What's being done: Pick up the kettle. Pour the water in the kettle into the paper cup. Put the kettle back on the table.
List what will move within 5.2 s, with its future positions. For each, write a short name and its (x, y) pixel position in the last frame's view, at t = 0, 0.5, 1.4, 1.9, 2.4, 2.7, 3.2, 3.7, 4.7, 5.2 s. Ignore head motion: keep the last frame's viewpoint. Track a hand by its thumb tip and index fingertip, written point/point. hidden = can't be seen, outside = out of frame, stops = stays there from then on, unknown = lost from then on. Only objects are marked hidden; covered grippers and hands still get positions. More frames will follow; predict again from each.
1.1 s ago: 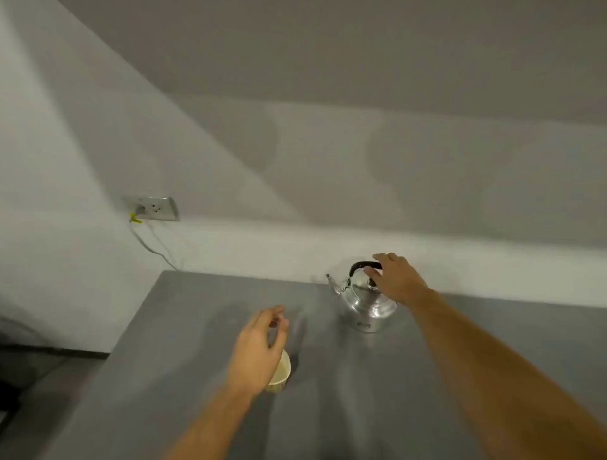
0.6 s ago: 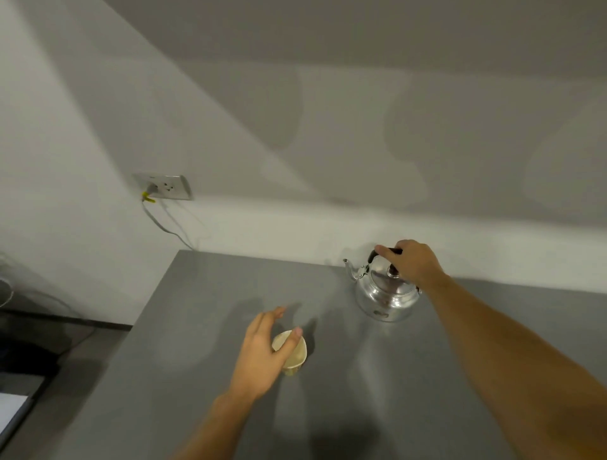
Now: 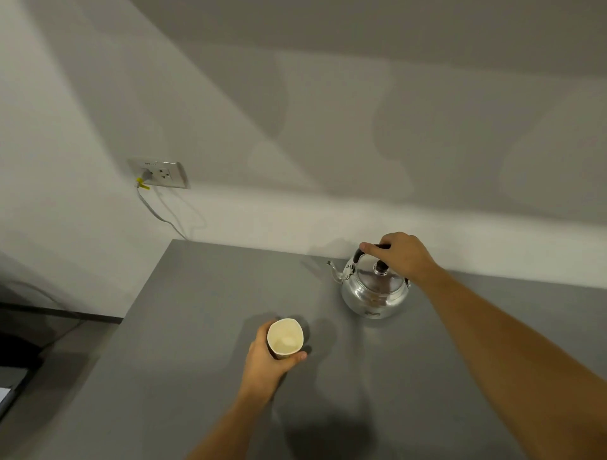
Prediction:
silver kettle with black handle: (375, 286) (363, 299) (351, 286) (354, 282) (356, 278) (358, 276) (358, 273) (358, 271) (357, 308) (373, 279)
right hand: (363, 243)/(386, 260) (338, 260)/(368, 270) (304, 293)/(331, 282) (304, 296)/(335, 286) (305, 292)/(333, 283) (305, 291)/(331, 281) (305, 290)/(331, 280) (306, 290)/(330, 278) (328, 277)/(360, 281) (363, 235)/(395, 250)

